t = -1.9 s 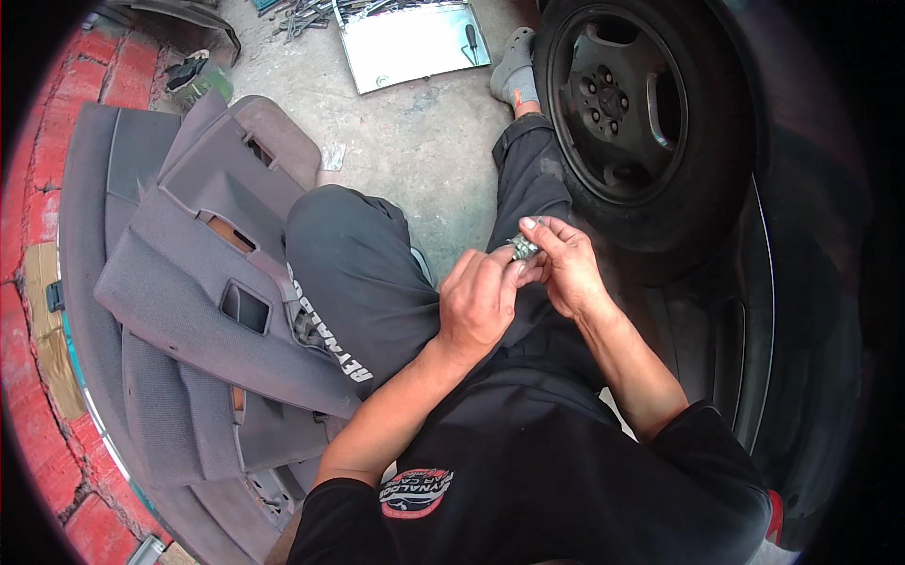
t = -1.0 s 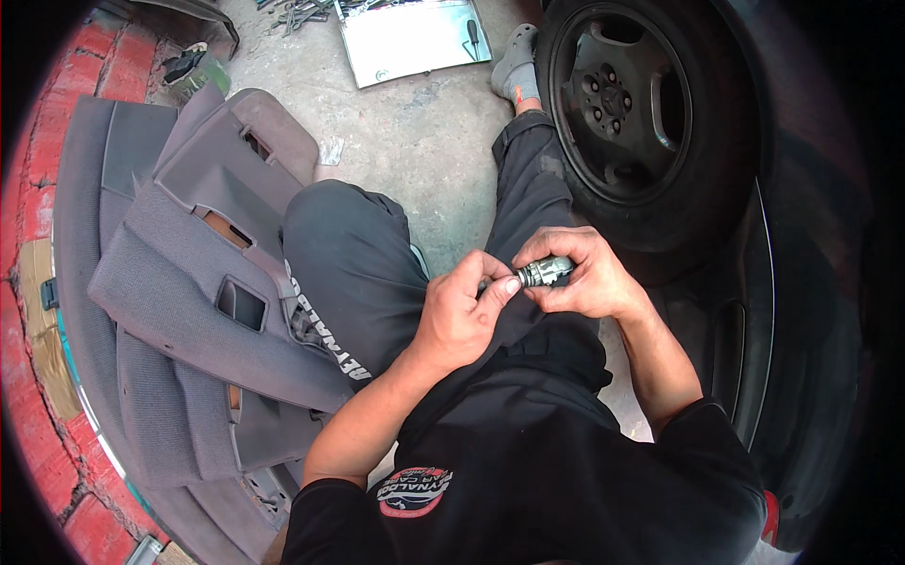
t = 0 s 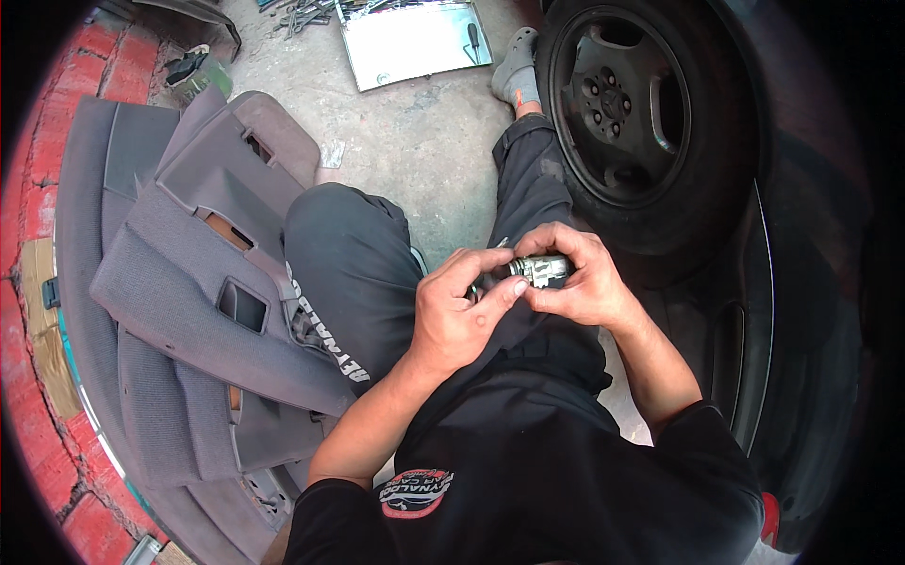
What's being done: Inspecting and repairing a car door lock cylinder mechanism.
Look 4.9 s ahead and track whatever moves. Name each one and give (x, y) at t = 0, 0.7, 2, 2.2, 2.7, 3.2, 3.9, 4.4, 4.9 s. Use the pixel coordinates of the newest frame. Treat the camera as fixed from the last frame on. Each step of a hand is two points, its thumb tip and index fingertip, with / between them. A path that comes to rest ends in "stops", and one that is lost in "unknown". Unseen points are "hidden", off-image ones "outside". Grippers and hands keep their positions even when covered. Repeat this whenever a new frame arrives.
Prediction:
metal door lock cylinder: (539, 268) (537, 270) (521, 270) (531, 261) (524, 268) (521, 270) (525, 270) (521, 272) (515, 278)
car key with black fob: (479, 282) (474, 277) (461, 259) (506, 277) hidden hidden hidden hidden hidden
left hand: (516, 285)/(505, 256) (506, 278)/(500, 267) (483, 257)/(473, 242) (495, 284)/(499, 276) (496, 276)/(505, 266) (495, 274)/(502, 263) (505, 284)/(504, 276) (496, 281)/(498, 278) (502, 290)/(495, 290)
right hand: (526, 291)/(520, 255) (523, 290)/(515, 264) (523, 246)/(500, 262) (533, 236)/(506, 245) (524, 242)/(501, 252) (521, 243)/(498, 253) (514, 243)/(503, 257) (516, 246)/(504, 257) (506, 252)/(498, 266)

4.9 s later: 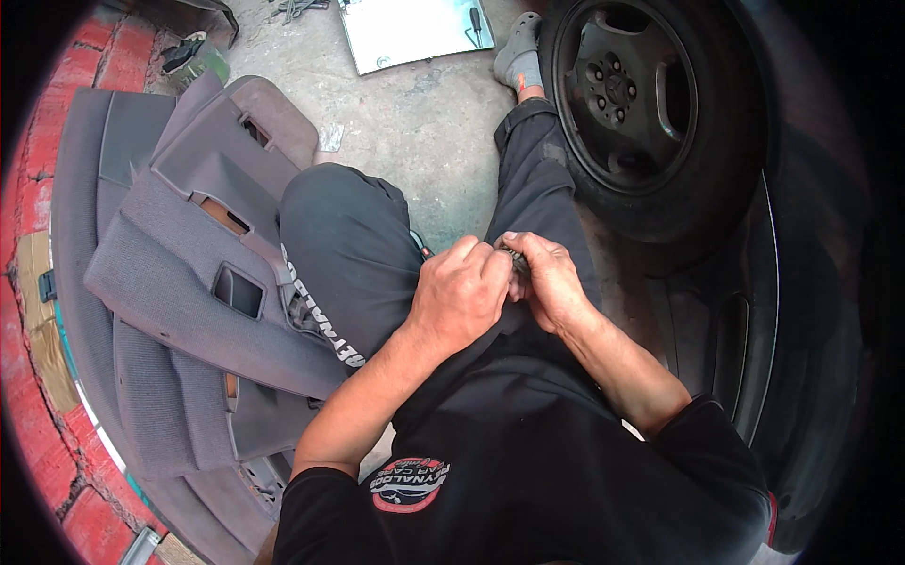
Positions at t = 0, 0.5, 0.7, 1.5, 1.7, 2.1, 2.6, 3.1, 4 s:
car key with black fob: hidden hidden (461, 248) (464, 260) (465, 274) (472, 276) (464, 268) (459, 254) (466, 264)
left hand: (503, 273)/(496, 273) (465, 234)/(474, 219) (490, 238)/(492, 231) (503, 278)/(495, 257) (506, 283)/(499, 266) (504, 275)/(496, 260) (499, 267)/(489, 265) (491, 250)/(485, 264) (499, 274)/(493, 242)
right hand: (507, 234)/(499, 248) (512, 231)/(507, 237) (502, 241)/(497, 255) (537, 248)/(517, 206) (541, 260)/(525, 215) (518, 265)/(514, 234) (511, 280)/(508, 250) (528, 254)/(500, 257) (500, 256)/(484, 243)

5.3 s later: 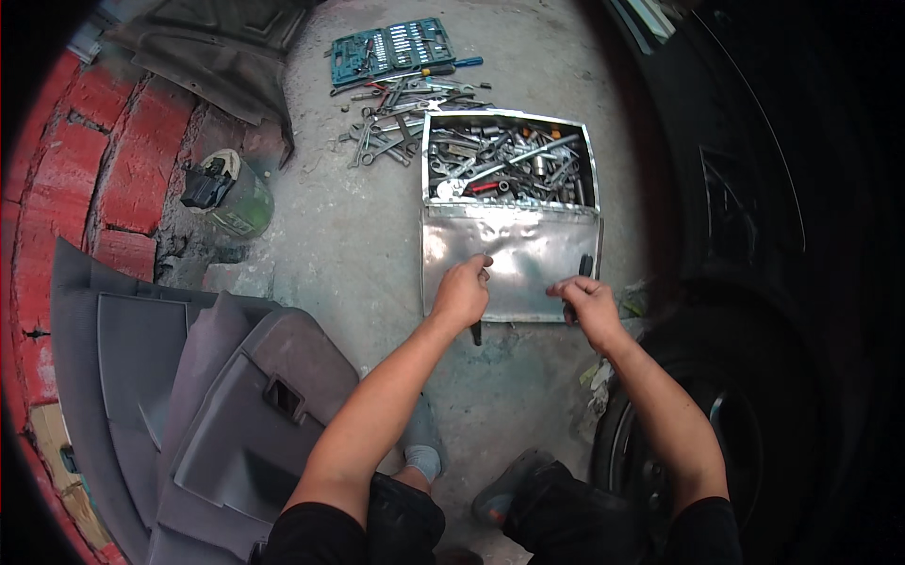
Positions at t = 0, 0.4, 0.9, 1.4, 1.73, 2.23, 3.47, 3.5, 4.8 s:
metal door lock cylinder: (568, 295) (545, 143) (500, 93) (489, 109) (480, 124) (457, 161) (496, 183) (495, 184) (481, 198)
car key with black fob: (477, 328) (460, 290) stops
long wire rod with coil spring: hidden hidden hidden hidden (492, 96) hidden (355, 301) (355, 304) (411, 175)
left hand: (475, 275)/(484, 260) (466, 241)/(480, 220) (459, 261)/(468, 238) (460, 259)/(470, 240) (460, 261)/(467, 240) (406, 138)/(401, 130) (436, 229)/(449, 186) (440, 231)/(451, 187) (450, 178)/(446, 174)
right hand: (557, 283)/(549, 292) (541, 138)/(540, 146) (493, 97)/(497, 93) (487, 98)/(493, 96) (501, 99)/(507, 101) (441, 147)/(427, 156) (490, 157)/(461, 172) (489, 159)/(461, 174) (476, 174)/(457, 183)

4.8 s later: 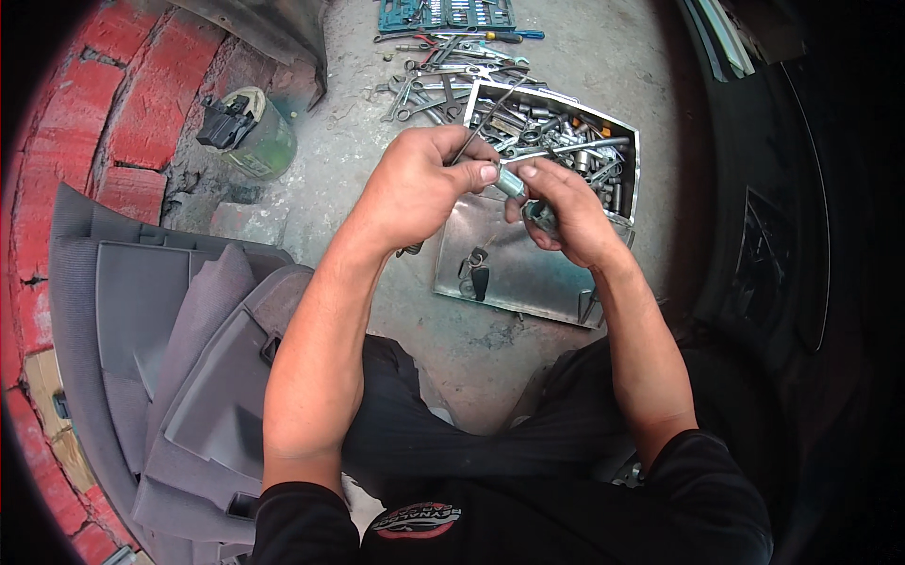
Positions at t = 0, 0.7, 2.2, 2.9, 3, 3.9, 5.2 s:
metal door lock cylinder: (526, 201) (541, 180) (527, 198) (544, 205) (542, 204) (544, 192) (538, 219)
long wire rod with coil spring: (455, 160) hidden (467, 174) (442, 216) (384, 281) (379, 277) (396, 264)
left hand: (499, 174)/(494, 165) (450, 180)/(476, 132) (500, 191)/(499, 183) (485, 155)/(474, 161) (484, 175)/(449, 167) (507, 187)/(491, 151) (500, 223)/(494, 191)
right hand: (526, 172)/(502, 174) (529, 168)/(517, 144) (507, 204)/(511, 178) (538, 179)/(515, 159) (541, 177)/(517, 153) (532, 176)/(520, 149) (529, 171)/(519, 179)

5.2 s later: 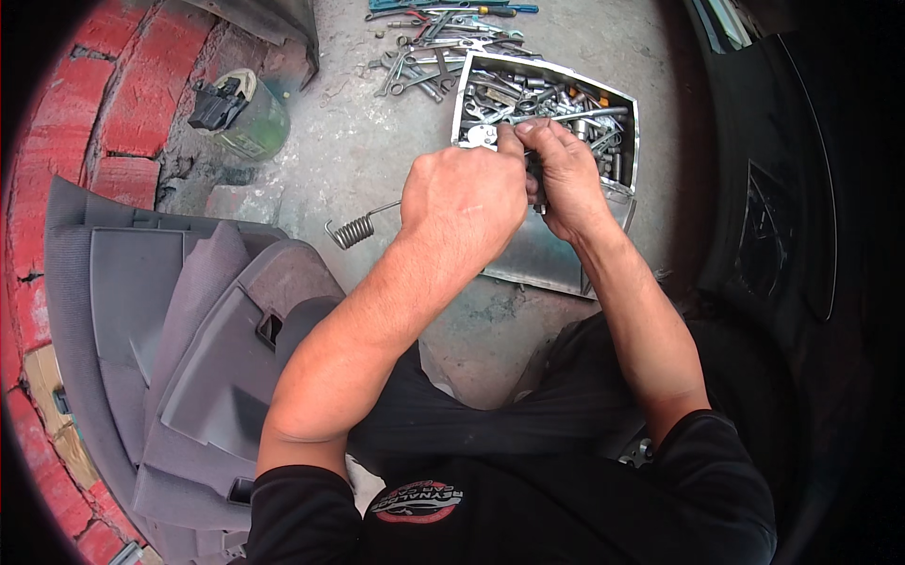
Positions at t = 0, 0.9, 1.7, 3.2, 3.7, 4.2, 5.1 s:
metal door lock cylinder: (534, 177) (551, 136) (541, 154) (585, 138) (587, 138) (577, 133) (569, 146)
car key with black fob: (479, 241) (479, 241) (479, 241) (475, 244) (484, 243) (491, 113) (504, 165)
long wire rod with coil spring: (382, 210) (488, 137) (341, 224) (539, 241) stops
left hand: (494, 180)/(488, 150) (476, 145)/(477, 134) (482, 154)/(481, 137) (474, 213)/(460, 210) (489, 213)/(482, 206) (502, 124)/(496, 116) (510, 155)/(499, 160)
right hand: (523, 128)/(513, 137) (517, 146)/(545, 110) (511, 154)/(532, 126) (595, 106)/(568, 98) (605, 105)/(570, 92) (594, 102)/(557, 95) (561, 135)/(544, 122)

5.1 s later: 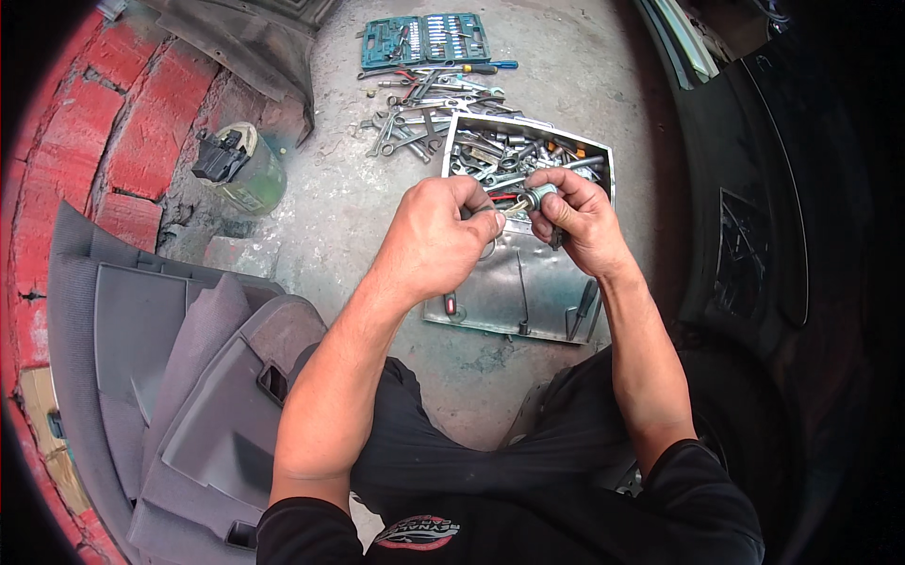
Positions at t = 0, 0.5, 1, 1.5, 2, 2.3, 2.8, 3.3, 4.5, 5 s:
metal door lock cylinder: (544, 206) (539, 201) (541, 205) (543, 205) (543, 205) (538, 206) (541, 212) (532, 211) (525, 248) (523, 254)
car key with black fob: (488, 226) (500, 216) (508, 211) (499, 212) (502, 233) (498, 215) (492, 210) (487, 216) (477, 255) (463, 253)
left hand: (493, 219)/(483, 223) (508, 208)/(503, 208) (504, 223)/(500, 213) (514, 215)/(507, 215) (516, 218)/(504, 213) (521, 218)/(504, 206) (517, 212)/(507, 192) (510, 224)/(489, 207) (497, 202)/(489, 200) (491, 212)/(486, 231)
right hand: (537, 197)/(522, 186) (529, 196)/(517, 181) (525, 196)/(515, 188) (527, 210)/(519, 188) (531, 212)/(523, 189) (528, 213)/(519, 188) (534, 193)/(511, 179) (525, 202)/(508, 188) (506, 208)/(495, 218) (507, 214)/(495, 226)

